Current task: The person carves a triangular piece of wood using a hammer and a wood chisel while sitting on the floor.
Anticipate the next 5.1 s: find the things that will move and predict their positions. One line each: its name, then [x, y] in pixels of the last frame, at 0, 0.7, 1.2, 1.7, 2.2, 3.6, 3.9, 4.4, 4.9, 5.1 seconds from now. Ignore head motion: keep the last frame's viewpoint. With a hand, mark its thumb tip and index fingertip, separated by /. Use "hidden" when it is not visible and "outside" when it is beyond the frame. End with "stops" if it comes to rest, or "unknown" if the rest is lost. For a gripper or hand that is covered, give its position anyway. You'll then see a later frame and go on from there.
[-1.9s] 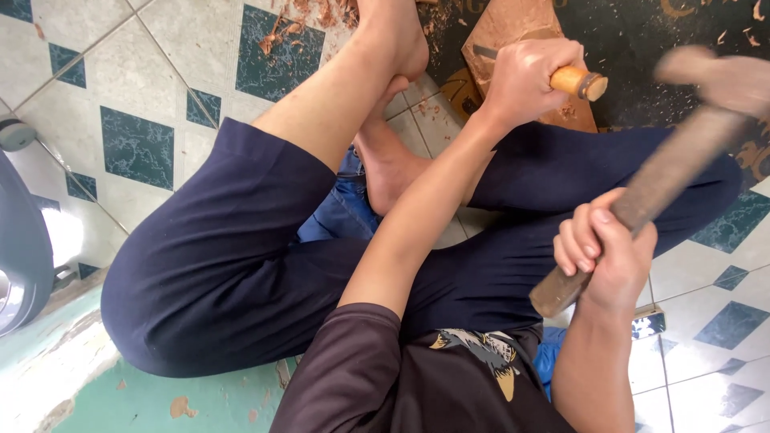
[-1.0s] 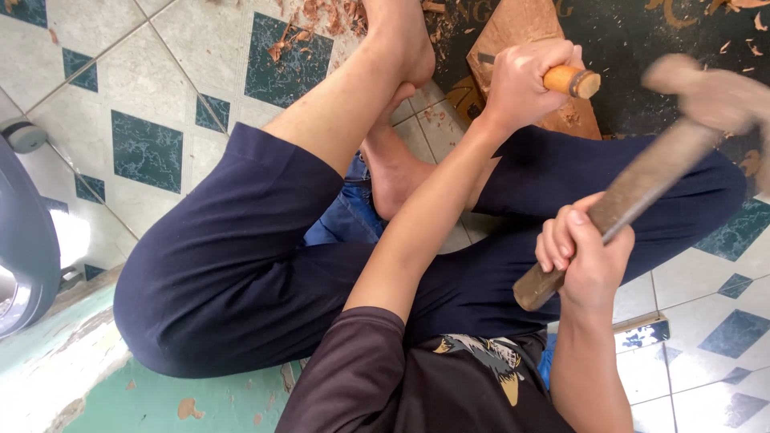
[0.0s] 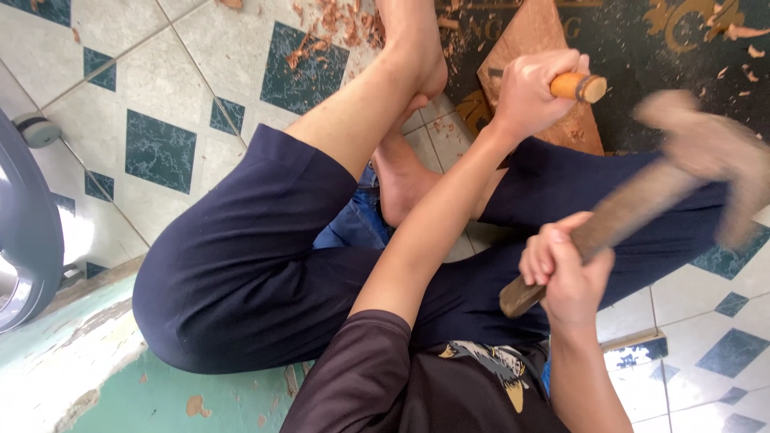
claw hammer with wooden handle: [638, 202] [625, 187] [627, 183] [625, 192] [621, 193] [626, 181] [620, 179] [649, 201] [637, 190] [625, 177]
wood chisel with orange handle: [553, 83] [548, 79] [555, 67] [556, 66] [554, 77] [554, 73] [557, 70] [562, 70] stops
left hand: [583, 80]/[573, 80] [578, 79]/[572, 75] [581, 78]/[589, 60] [586, 74]/[581, 65] [579, 81]/[578, 71] [584, 80]/[578, 71] [586, 78]/[580, 67] [596, 72]/[593, 62] [600, 80]/[595, 68] [599, 78]/[595, 64]
right hand: [551, 232]/[554, 232] [554, 220]/[554, 222] [562, 215]/[564, 217] [565, 216]/[566, 222] [557, 215]/[559, 215] [566, 220]/[570, 219] [573, 216]/[574, 219] [586, 224]/[587, 227] [575, 221]/[577, 219] [572, 216]/[574, 216]

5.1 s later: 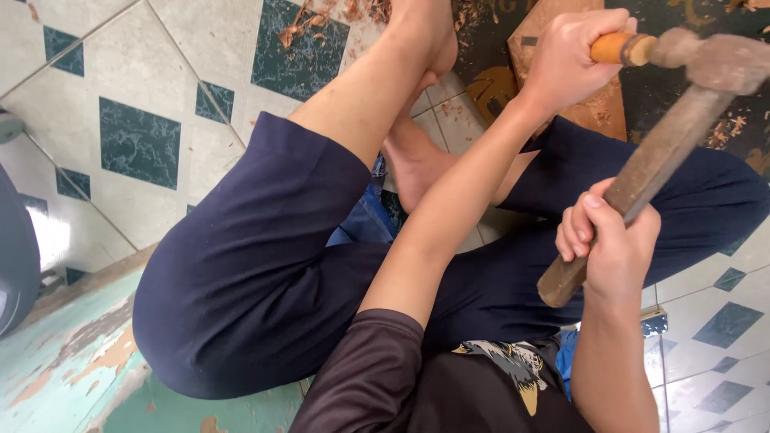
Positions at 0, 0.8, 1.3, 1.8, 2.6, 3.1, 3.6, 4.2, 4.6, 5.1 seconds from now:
claw hammer with wooden handle: [656, 162] [661, 157] [693, 172] [668, 163] [690, 191] [675, 170] [762, 232] [729, 192] [680, 179] [726, 215]
wood chisel with orange handle: [592, 47] [599, 40] [600, 45] [599, 48] [596, 45] [601, 49] [599, 49] [586, 64] [561, 66] [593, 51]
left hand: [626, 54]/[624, 39] [631, 46]/[622, 39] [631, 51]/[627, 42] [630, 50]/[622, 44] [630, 53]/[622, 46] [622, 54]/[616, 46] [619, 54]/[619, 48] [604, 68]/[602, 64] [576, 68]/[581, 61] [622, 51]/[621, 43]
right hand: [595, 202]/[598, 203] [602, 196]/[603, 196] [605, 202]/[611, 199] [596, 196]/[597, 198] [621, 204]/[623, 204] [631, 198]/[624, 205] [707, 223]/[707, 235] [682, 208]/[680, 215] [641, 196]/[639, 204] [679, 221]/[675, 229]

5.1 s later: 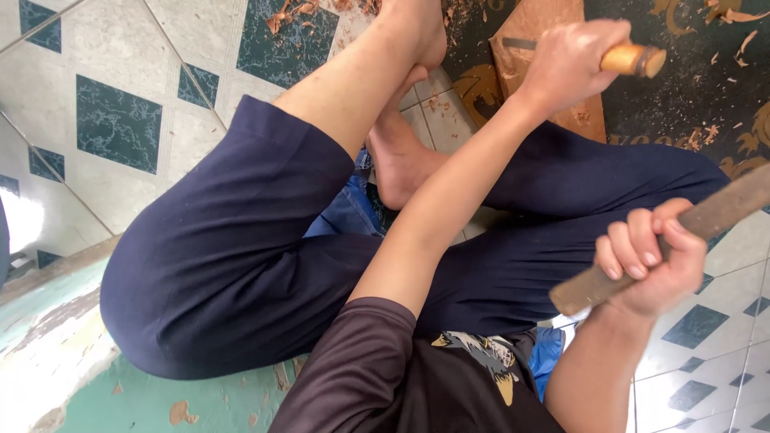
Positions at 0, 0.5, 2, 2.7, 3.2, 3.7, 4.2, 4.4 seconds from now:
claw hammer with wooden handle: [710, 216] [654, 170] [675, 166] [691, 158] [669, 167] [648, 167] [676, 192] [659, 169]
wood chisel with orange handle: [590, 54] [592, 49] [584, 42] [589, 34] [587, 43] [585, 54] [583, 47] [583, 47]
left hand: [617, 56]/[617, 47] [620, 46]/[618, 45] [609, 44]/[605, 39] [616, 37]/[608, 30] [611, 43]/[606, 39] [606, 57]/[601, 54] [609, 51]/[602, 47] [606, 50]/[601, 46]
right hand: [665, 221]/[661, 229] [608, 192]/[607, 195] [624, 185]/[622, 190] [643, 176]/[641, 174] [625, 191]/[623, 196] [612, 193]/[609, 197] [627, 194]/[623, 203] [614, 192]/[610, 196]

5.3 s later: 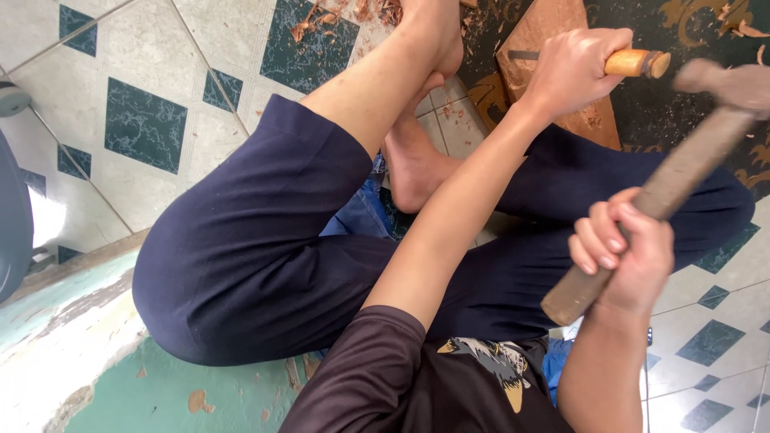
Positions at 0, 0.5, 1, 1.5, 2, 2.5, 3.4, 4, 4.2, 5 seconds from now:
claw hammer with wooden handle: [671, 186] [668, 188] [671, 187] [668, 182] [686, 195] [682, 185] [712, 189] [651, 178] [667, 184] [656, 179]
right hand: [626, 208]/[623, 208] [617, 207]/[614, 210] [621, 200]/[620, 206] [627, 203]/[623, 205] [626, 207]/[628, 208] [640, 207]/[637, 210] [667, 202]/[662, 201] [611, 202]/[608, 204] [619, 201]/[616, 201] [611, 201]/[610, 203]

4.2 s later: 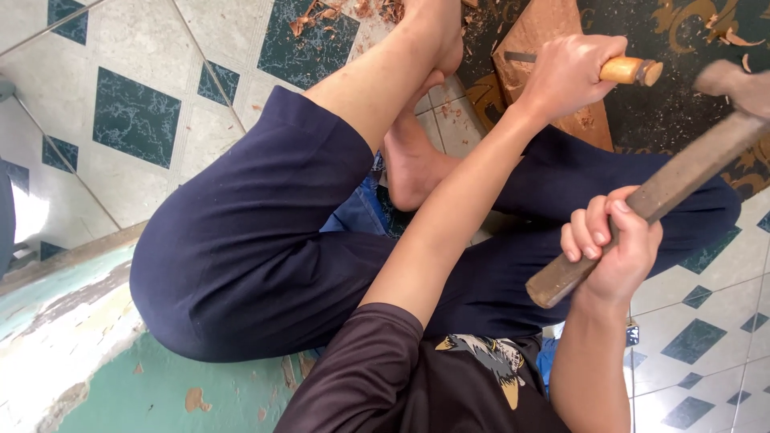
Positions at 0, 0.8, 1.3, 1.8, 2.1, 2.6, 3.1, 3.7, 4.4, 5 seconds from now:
claw hammer with wooden handle: [664, 190] [654, 185] [666, 188] [681, 193] [656, 174] [725, 253] [696, 179] [668, 180] [650, 177] [636, 178]
wood chisel with orange handle: [590, 66] [588, 69] [590, 66] [586, 68] [583, 65] [597, 72] [587, 70] [584, 68] [574, 76] [558, 81]
left hand: [610, 74]/[605, 72] [609, 73]/[605, 70] [610, 73]/[604, 67] [603, 78]/[606, 75] [596, 73]/[594, 61] [622, 75]/[617, 69] [610, 78]/[603, 73] [605, 73]/[603, 68] [593, 81]/[589, 79] [577, 93]/[574, 84]
right hand: [618, 206]/[614, 206] [609, 206]/[608, 208] [614, 215]/[615, 211] [642, 214]/[640, 216] [622, 202]/[622, 207] [685, 256]/[682, 258] [640, 204]/[646, 203] [633, 213]/[634, 212] [621, 202]/[622, 206] [604, 207]/[604, 209]

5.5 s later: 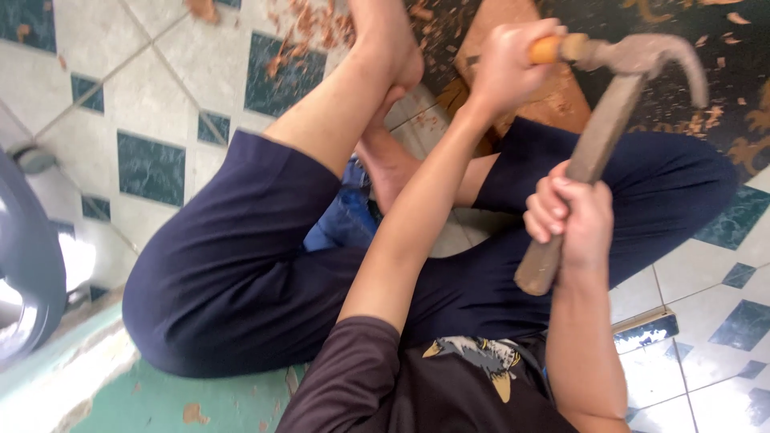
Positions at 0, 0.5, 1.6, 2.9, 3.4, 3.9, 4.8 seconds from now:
claw hammer with wooden handle: [593, 150] [635, 176] [646, 181] [621, 150] [658, 151] [686, 165] [691, 189]
wood chisel with orange handle: [529, 53] [539, 78] [536, 75] [548, 46] [546, 54] [546, 48] [540, 55]
left hand: [551, 61]/[558, 39] [558, 73]/[562, 84] [546, 92]/[569, 66] [569, 53]/[571, 45] [565, 58]/[565, 46] stops
right hand: [562, 185]/[562, 183] [580, 196]/[569, 215] [591, 203]/[600, 210] [574, 185]/[575, 188] [613, 177]/[614, 173] [639, 176]/[641, 179] [645, 197]/[645, 202]

